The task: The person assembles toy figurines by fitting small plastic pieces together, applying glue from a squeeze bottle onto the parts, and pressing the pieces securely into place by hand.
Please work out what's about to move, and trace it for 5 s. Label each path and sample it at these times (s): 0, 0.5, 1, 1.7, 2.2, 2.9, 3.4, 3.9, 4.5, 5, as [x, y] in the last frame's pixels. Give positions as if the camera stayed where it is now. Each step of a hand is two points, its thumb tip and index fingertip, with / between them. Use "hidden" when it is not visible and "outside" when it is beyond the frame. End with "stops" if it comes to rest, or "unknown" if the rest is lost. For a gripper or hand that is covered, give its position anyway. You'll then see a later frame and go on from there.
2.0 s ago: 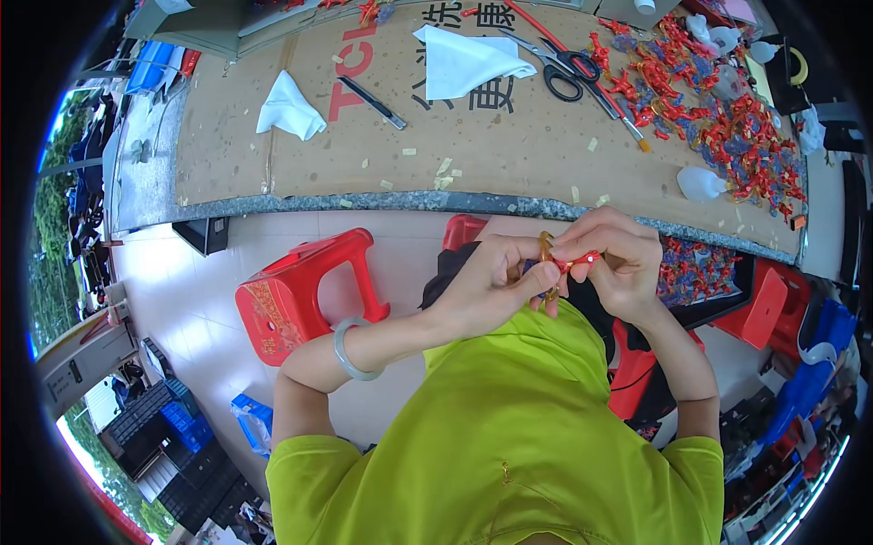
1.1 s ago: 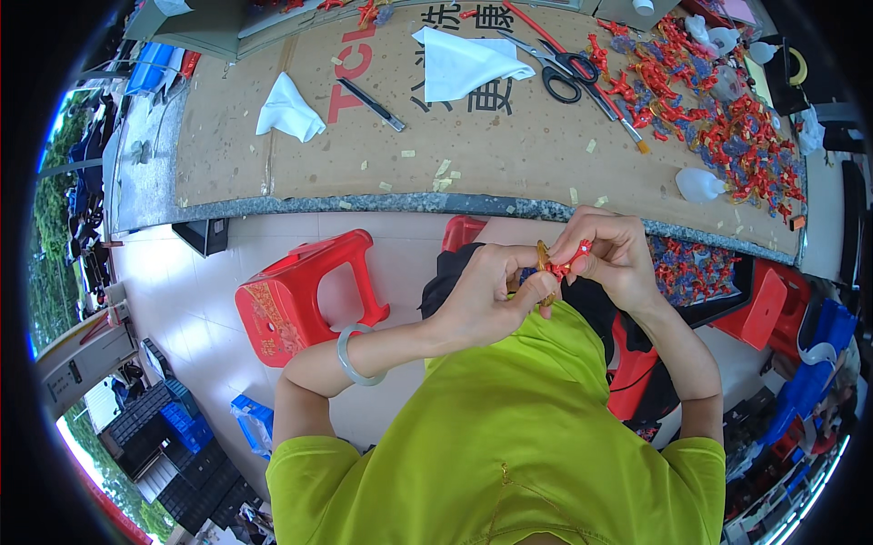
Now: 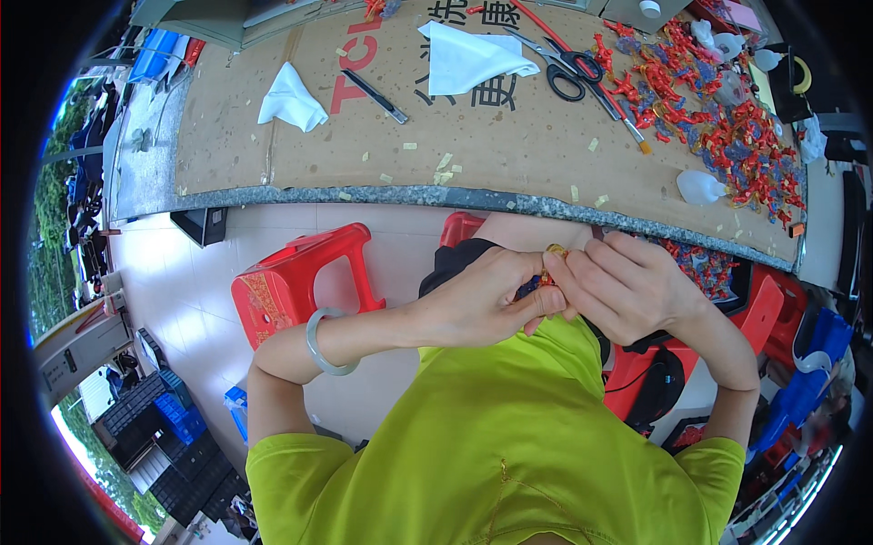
red toy figurine with gold swirl and blue base: [548, 279] [556, 288] [579, 301] [560, 279] [572, 262] [541, 258] [536, 233] [538, 242] [548, 280] [543, 296]
left hand: [569, 296]/[561, 308] [562, 313]/[566, 290] [573, 313]/[555, 298] [562, 305]/[552, 292] [557, 301]/[549, 286] [525, 237]/[562, 273] [531, 246]/[520, 216] [530, 250]/[526, 227] [529, 278]/[528, 270] [524, 306]/[522, 293]
right hand: [579, 287]/[563, 258] [571, 285]/[551, 273] [583, 247]/[569, 262] [564, 282]/[562, 272] [607, 246]/[585, 236] [562, 241]/[556, 227] [560, 227]/[558, 220] [554, 243]/[556, 234] [556, 277]/[569, 282] [545, 309]/[568, 310]

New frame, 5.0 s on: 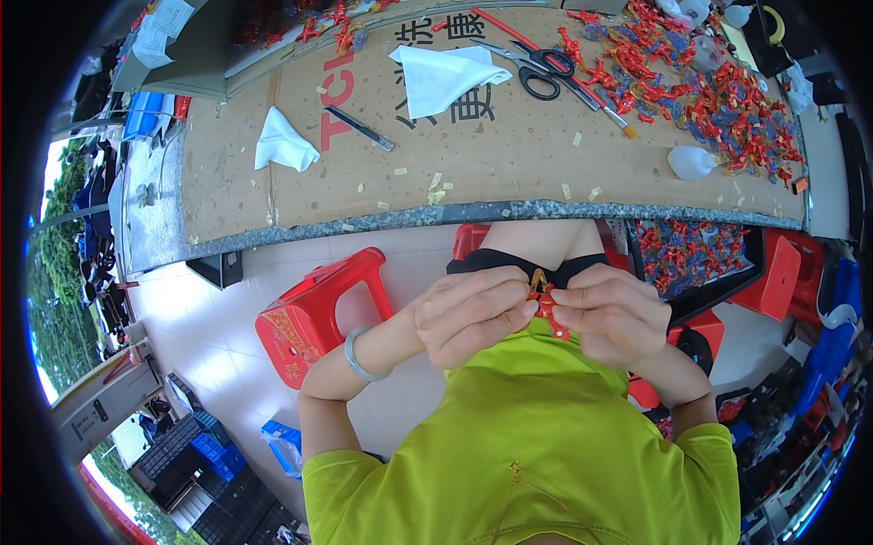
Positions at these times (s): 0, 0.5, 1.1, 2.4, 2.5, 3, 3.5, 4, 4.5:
red toy figurine with gold swirl and blue base: [543, 298] [549, 295] [530, 229] [524, 229] [525, 227] [513, 218] [511, 215] [516, 222] [514, 214]
left hand: [527, 310]/[521, 298] [526, 309]/[522, 308] [515, 244]/[520, 247] [523, 240]/[526, 236] [523, 239]/[526, 237] [509, 225]/[498, 195] [510, 227]/[502, 208] [513, 235]/[503, 214] [509, 235]/[506, 227]
right hand: [547, 311]/[569, 308] [558, 312]/[565, 302] [562, 236]/[552, 226] [550, 223]/[539, 215] [549, 223]/[538, 217] [531, 213]/[524, 205] [530, 209]/[521, 196] [539, 217]/[534, 209] [536, 217]/[531, 210]

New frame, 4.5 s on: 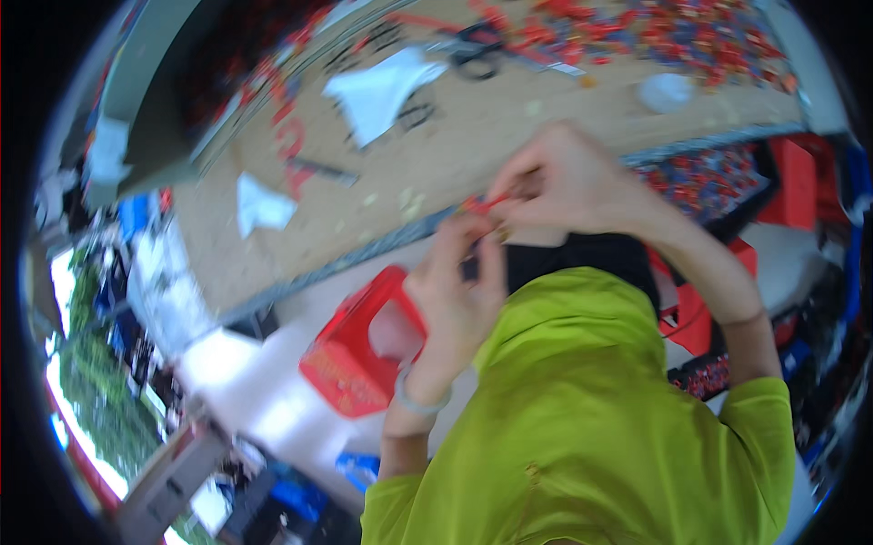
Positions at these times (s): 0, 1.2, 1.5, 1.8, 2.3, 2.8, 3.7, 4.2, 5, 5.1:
red toy figurine with gold swirl and blue base: [482, 214] [461, 221] [499, 230] [502, 240] [488, 219] [480, 230] [472, 222] [478, 224] [471, 223] [469, 221]
left hand: [485, 236]/[478, 229] [450, 224]/[433, 195] [477, 228]/[472, 196] [472, 235]/[483, 218] [496, 232]/[472, 209] [486, 229]/[467, 217] [492, 237]/[451, 191] [493, 236]/[453, 199] [494, 239]/[449, 192] [492, 240]/[449, 188]
right hand: [502, 211]/[497, 204] [491, 215]/[495, 216] [515, 214]/[516, 220] [518, 220]/[521, 227] [510, 205]/[510, 217] [501, 207]/[501, 229] [503, 220]/[494, 211] [506, 221]/[497, 228] [494, 215]/[489, 232] [492, 213]/[492, 234]

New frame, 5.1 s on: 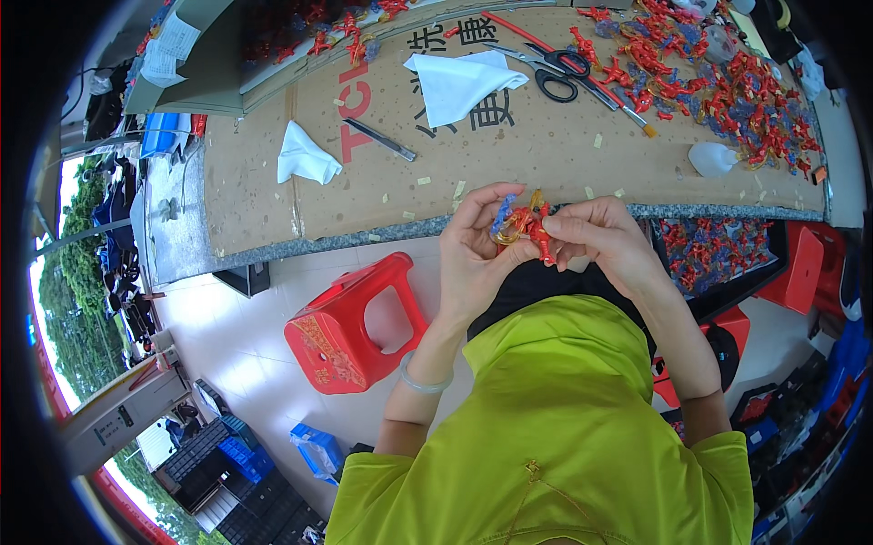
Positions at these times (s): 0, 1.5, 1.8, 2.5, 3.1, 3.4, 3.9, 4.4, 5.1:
red toy figurine with gold swirl and blue base: [525, 223] [546, 215] [523, 217] [561, 212] [562, 215] [558, 212] stops
white squeeze glue bottle with yellow tip: [712, 159] [712, 159] [712, 159] [712, 159] [713, 166] [683, 248] [659, 257] [647, 255] [648, 252]
left hand: [543, 247]/[514, 187] [546, 239]/[504, 171] [516, 242]/[503, 189] [550, 238]/[546, 194] [566, 245]/[555, 187] [558, 242]/[547, 186] [548, 238]/[521, 198] [545, 237]/[508, 215] [548, 240]/[512, 214]

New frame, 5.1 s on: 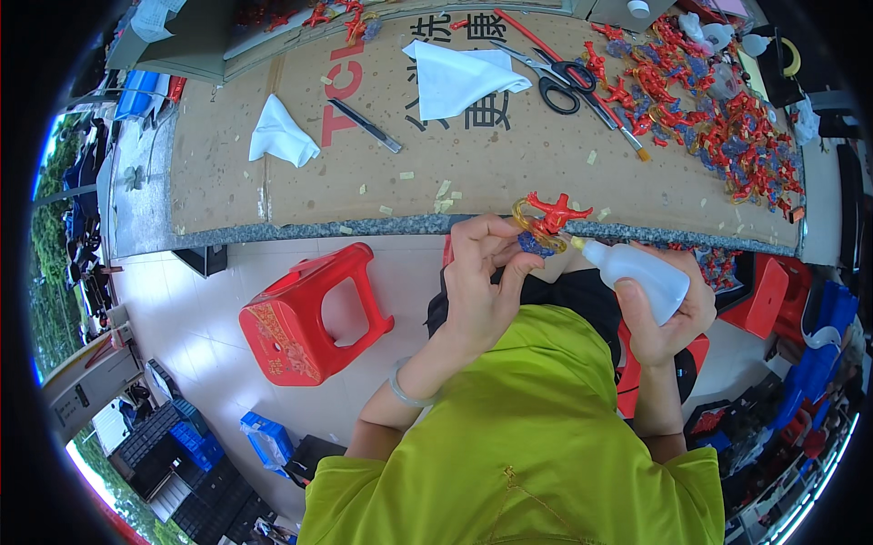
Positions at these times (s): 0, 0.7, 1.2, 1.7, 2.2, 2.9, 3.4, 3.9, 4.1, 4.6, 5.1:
red toy figurine with gold swirl and blue base: [547, 225] [546, 228] [547, 230] [546, 231] [544, 234] [540, 237] [542, 237] [528, 211] stops
white squeeze glue bottle with yellow tip: [641, 278] [652, 269] [653, 270] [652, 267] [657, 267] [664, 267] [670, 264] [646, 276] [627, 281] stops
left hand: [534, 252]/[503, 223] [529, 251]/[497, 221] [518, 241]/[506, 224] [517, 237]/[511, 225] [510, 241]/[515, 224] [505, 251]/[528, 227] [513, 244]/[516, 227] [525, 237]/[490, 221] [525, 240]/[495, 223] stops
right hand: [619, 282]/[641, 251] [632, 274]/[647, 243] [624, 274]/[641, 246] [622, 271]/[637, 245] [628, 271]/[639, 246] [635, 270]/[641, 248] [645, 267]/[649, 246] [619, 280]/[642, 247] [595, 284]/[629, 249] stops

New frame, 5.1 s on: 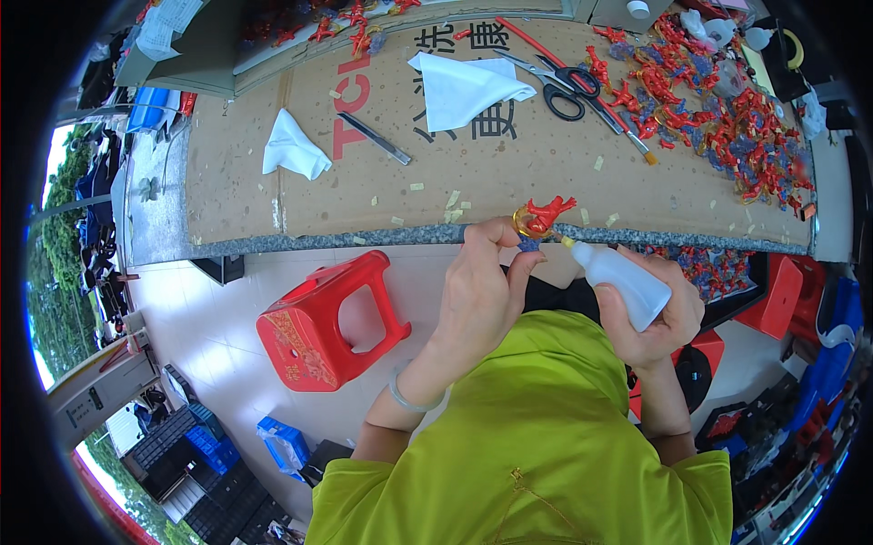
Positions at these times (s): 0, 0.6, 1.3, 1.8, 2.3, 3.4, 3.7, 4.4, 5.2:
red toy figurine with gold swirl and blue base: [537, 223] [542, 228] [550, 224] [579, 234] [570, 247] [556, 260] stops
white squeeze glue bottle with yellow tip: [626, 283] [623, 285] [732, 227] [701, 194] stops
left hand: [537, 252]/[505, 235] [536, 258]/[513, 238] [537, 254]/[500, 224] [557, 256]/[535, 230] [547, 257]/[541, 238] [546, 267]/[543, 268] [549, 268]/[544, 266] [551, 267]/[545, 262] [538, 241]/[555, 254]
right hand: [599, 287]/[628, 255] [595, 288]/[626, 253] [734, 245]/[725, 208] [688, 199]/[705, 179] [605, 247]/[599, 234] [578, 255]/[576, 257] [580, 254]/[577, 254] [592, 255]/[585, 240] [605, 253]/[598, 241]

